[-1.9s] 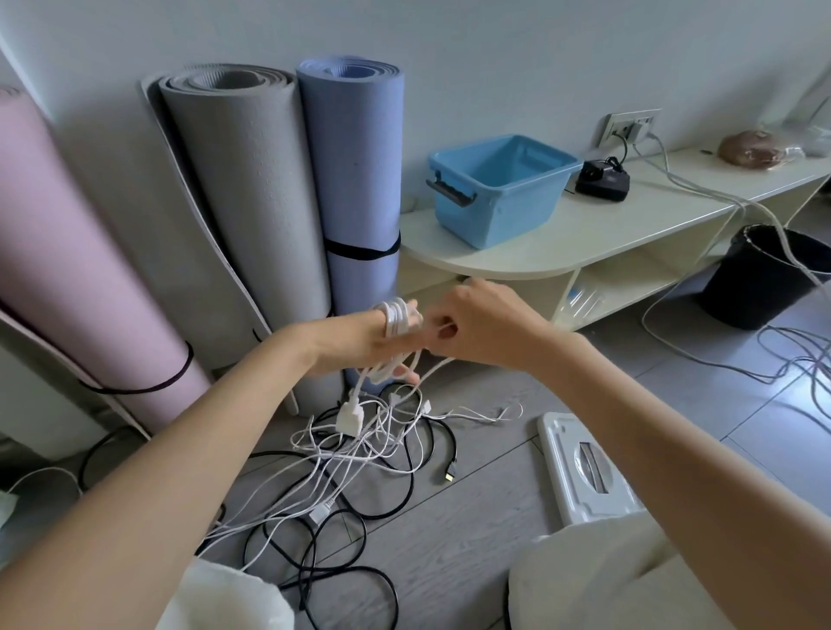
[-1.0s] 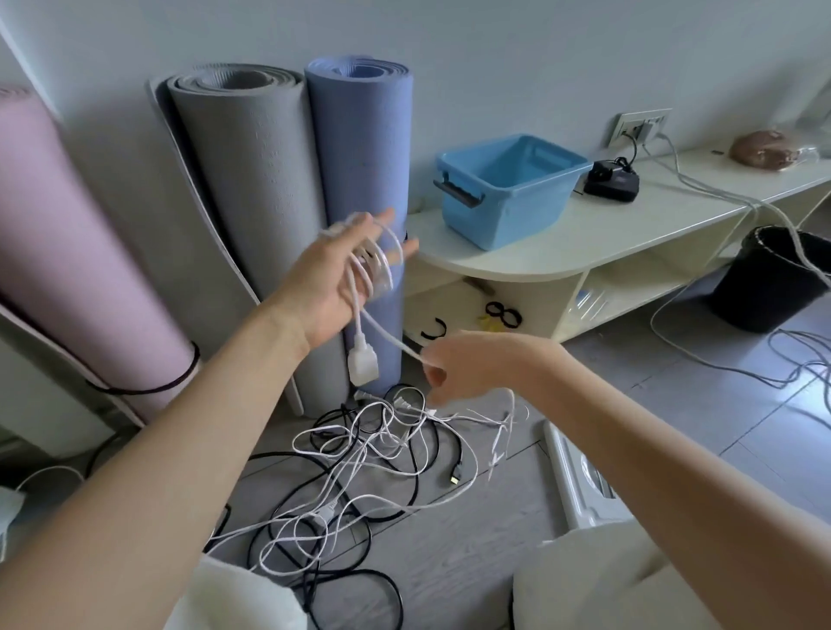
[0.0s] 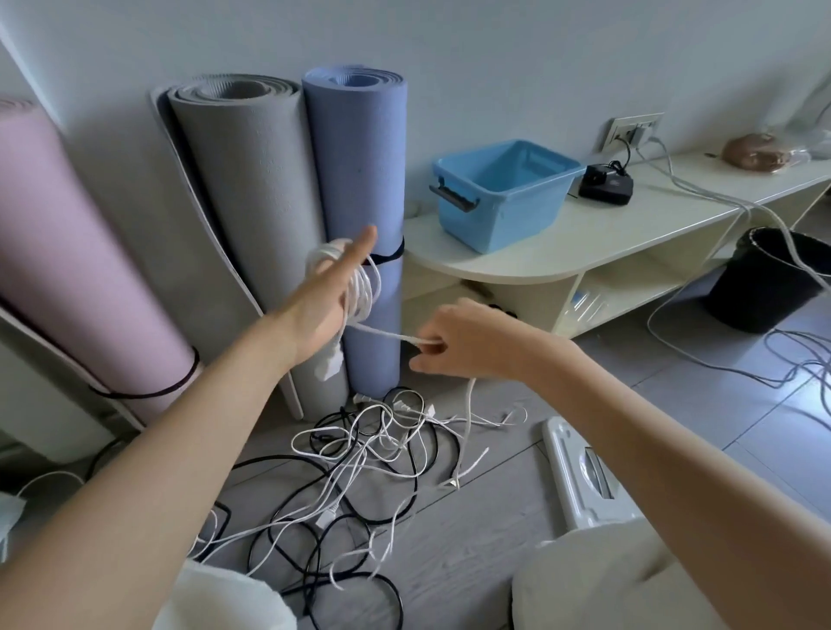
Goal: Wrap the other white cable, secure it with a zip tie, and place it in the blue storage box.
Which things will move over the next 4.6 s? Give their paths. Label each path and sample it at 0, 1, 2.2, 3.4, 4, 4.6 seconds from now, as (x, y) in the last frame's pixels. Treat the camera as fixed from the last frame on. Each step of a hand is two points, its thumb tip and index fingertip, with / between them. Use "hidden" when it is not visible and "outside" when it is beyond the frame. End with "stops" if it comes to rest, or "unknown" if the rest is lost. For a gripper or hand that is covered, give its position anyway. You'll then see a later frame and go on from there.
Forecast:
long white cable with plug: (348, 286) (391, 328) (393, 350) (398, 382) (379, 282) (401, 331)
left hand: (379, 217)/(375, 252) (448, 305)/(436, 319) (427, 387)/(426, 347) (429, 414)/(454, 379) (421, 242)/(413, 240) (428, 362)/(470, 351)
right hand: (415, 353)/(449, 353) (418, 333)/(450, 334) (444, 311)/(460, 319) (471, 264)/(495, 284) (399, 338)/(422, 351) (456, 268)/(483, 280)

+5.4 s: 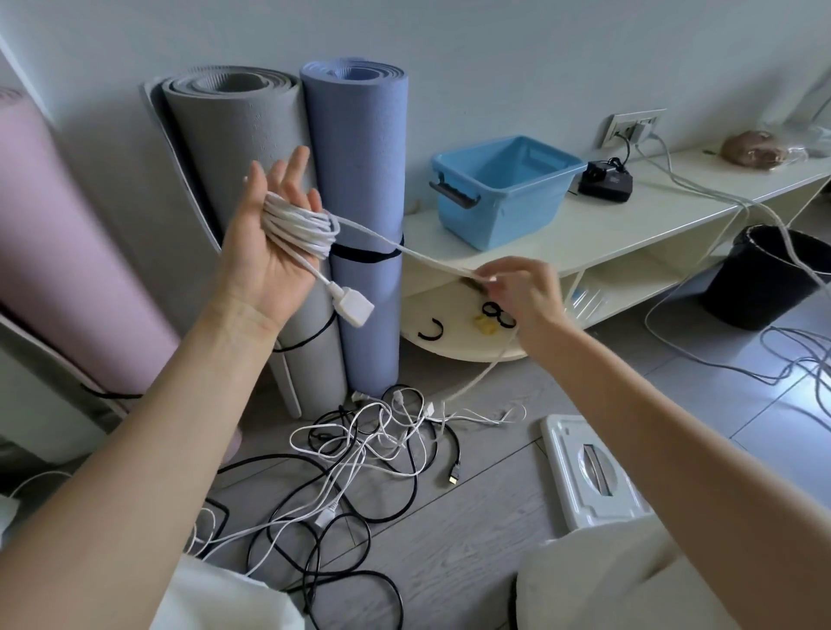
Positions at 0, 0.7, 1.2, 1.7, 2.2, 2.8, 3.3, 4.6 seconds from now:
long white cable with plug: (301, 229) (377, 279) (390, 344) (418, 293) (386, 327) (381, 254) (408, 348) (434, 363)
left hand: (260, 167)/(294, 159) (373, 210)/(419, 228) (434, 273)/(452, 349) (432, 278)/(456, 279) (436, 306)/(413, 339) (366, 194)/(412, 217) (446, 365)/(439, 380) (469, 369)/(451, 373)
right hand: (508, 294)/(472, 281) (403, 295)/(398, 325) (404, 338)/(446, 336) (437, 249)/(456, 276) (401, 344)/(446, 339) (397, 376)/(426, 383) (463, 269)/(504, 273) (433, 307)/(438, 299)

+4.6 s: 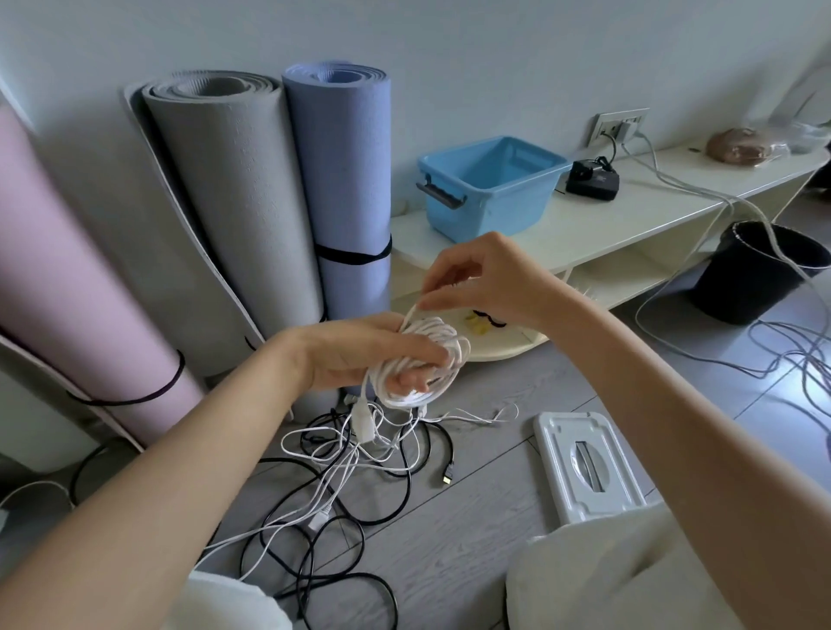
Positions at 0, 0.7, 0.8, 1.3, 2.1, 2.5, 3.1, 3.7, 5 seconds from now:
long white cable with plug: (417, 362) (410, 319) (410, 335) (402, 374) (439, 386) (410, 368) (393, 357) (392, 354) (396, 350)
black cable tie: (497, 321) (497, 321) (497, 321) (497, 321) (504, 314) (453, 314) (388, 316) (390, 325) (406, 298)
left hand: (451, 367)/(434, 372) (403, 280)/(406, 305) (400, 293)/(401, 327) (402, 344)/(401, 361) (443, 359)/(440, 376) (417, 336)/(409, 353) (391, 303)/(389, 328) (411, 338)/(401, 327) (410, 331)/(414, 322)
right hand: (416, 307)/(421, 298) (420, 307)/(411, 318) (420, 326)/(414, 336) (435, 348)/(430, 349) (508, 341)/(505, 328) (447, 301)/(441, 297) (391, 292)/(374, 266) (384, 304)/(380, 283) (397, 307)/(394, 315)

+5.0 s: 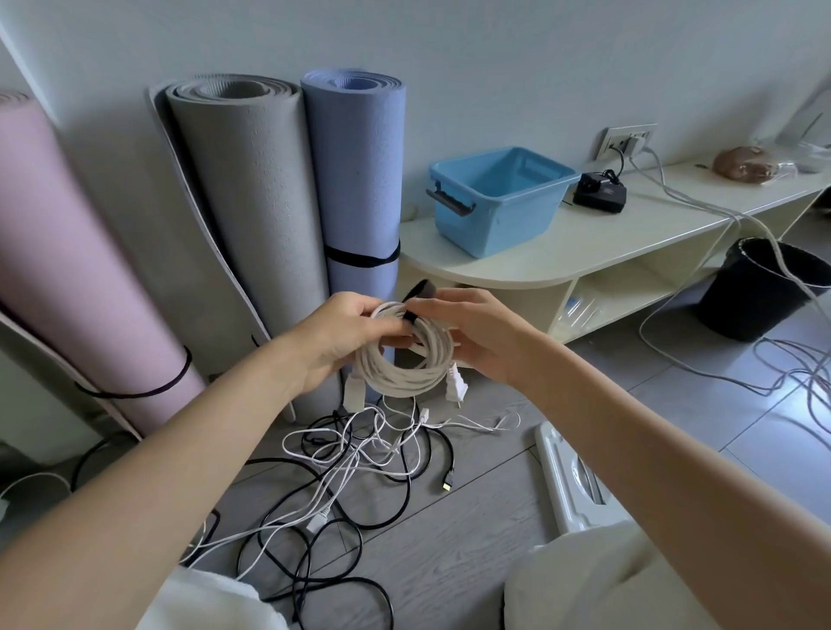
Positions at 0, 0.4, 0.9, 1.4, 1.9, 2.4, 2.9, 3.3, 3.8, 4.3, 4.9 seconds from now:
long white cable with plug: (404, 351) (406, 342) (409, 350) (415, 358) (422, 347) (415, 347) (400, 337) (397, 335) (411, 358) (417, 358) (413, 321)
black cable tie: (417, 299) (427, 280) (425, 285) (423, 305) (429, 302) (412, 323) (402, 311) (396, 320) (407, 292) (422, 318) (420, 300)
left hand: (418, 333)/(422, 324) (409, 303)/(419, 303) (414, 312)/(423, 315) (420, 319)/(417, 317) (427, 320)/(435, 289) (414, 313)/(416, 294) (406, 320)/(406, 320) (399, 306)/(404, 316) (408, 325)/(423, 333) (425, 325)/(443, 320) (419, 310)/(425, 299)
right hand: (406, 308)/(402, 317) (413, 282)/(415, 304) (411, 282)/(424, 308) (412, 308)/(407, 320) (427, 303)/(428, 307) (416, 289)/(416, 300) (419, 328)/(390, 286) (396, 310)/(380, 292) (400, 295)/(404, 294) (415, 292)/(406, 328) (415, 286)/(407, 288)

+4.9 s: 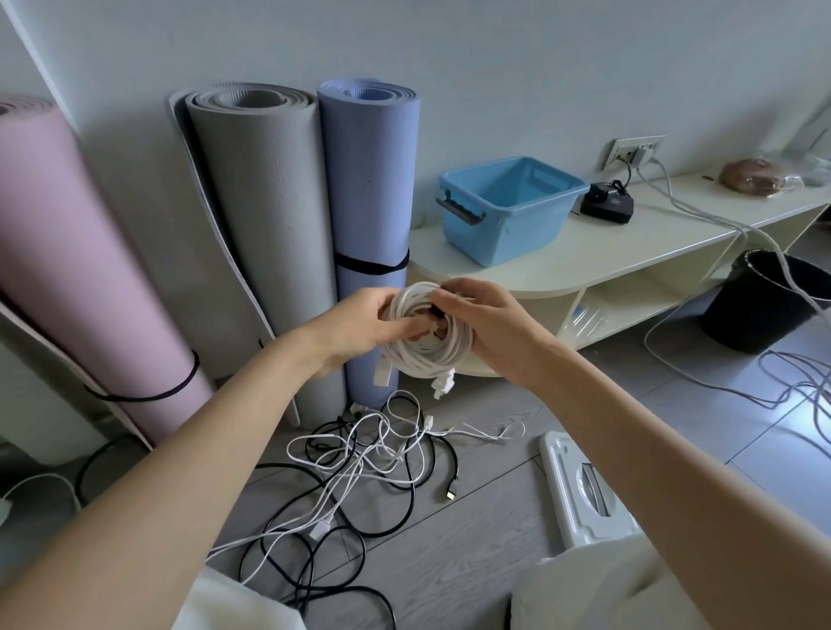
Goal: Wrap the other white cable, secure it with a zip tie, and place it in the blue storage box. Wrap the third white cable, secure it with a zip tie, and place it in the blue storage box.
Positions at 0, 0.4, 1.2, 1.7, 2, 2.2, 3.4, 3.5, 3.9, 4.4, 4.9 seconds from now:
long white cable with plug: (426, 331) (436, 271) (500, 180) (492, 197) stops
black cable tie: (436, 312) (445, 243) hidden hidden hidden hidden hidden hidden hidden hidden hidden
shorter white cable: (361, 455) (361, 455) (361, 455) (361, 455) (361, 455) (361, 455) (398, 372) (396, 342) (377, 387) (382, 326) (355, 313)
left hand: (432, 320)/(438, 310) (432, 248)/(429, 267) (497, 150)/(498, 166) (453, 202)/(468, 205) (392, 364)/(405, 370) (369, 414)/(383, 417) (377, 351)/(385, 358) (359, 329)/(371, 331) (391, 342)/(382, 353) (393, 338)/(387, 341) (358, 298)/(370, 305)
right hand: (429, 296)/(421, 298) (448, 294)/(441, 279) (519, 171)/(520, 170) (528, 182)/(512, 193) (430, 356)/(420, 364) (416, 429)/(410, 435) (442, 263)/(444, 259) (451, 215)/(466, 233) (402, 337)/(432, 333) (448, 199)/(470, 208) (424, 229)/(428, 258)

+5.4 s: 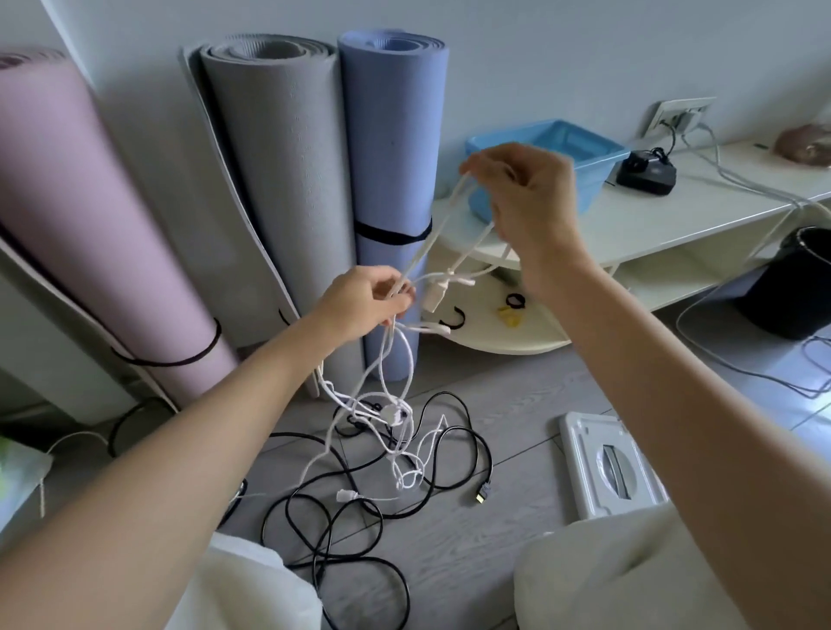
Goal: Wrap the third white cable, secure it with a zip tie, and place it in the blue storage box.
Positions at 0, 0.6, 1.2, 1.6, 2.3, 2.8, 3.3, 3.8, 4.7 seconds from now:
shorter white cable: (403, 299) (351, 288) (365, 273) (390, 290) (375, 316) (396, 319) (386, 296) (438, 303) (417, 300)
left hand: (411, 297)/(415, 295) (301, 243)/(322, 276) (373, 240)/(401, 265) (394, 239)/(384, 271) (359, 296)/(357, 316) (421, 210)/(420, 243) (384, 153)/(401, 171) (415, 338)/(416, 351) (440, 257)/(489, 262)
right hand: (473, 165)/(460, 168) (473, 275)/(472, 277) (448, 279)/(443, 245) (430, 254)/(428, 255) (469, 234)/(481, 239) (452, 223)/(451, 231) (387, 312)/(427, 366) (483, 264)/(523, 271) (434, 339)/(451, 337)

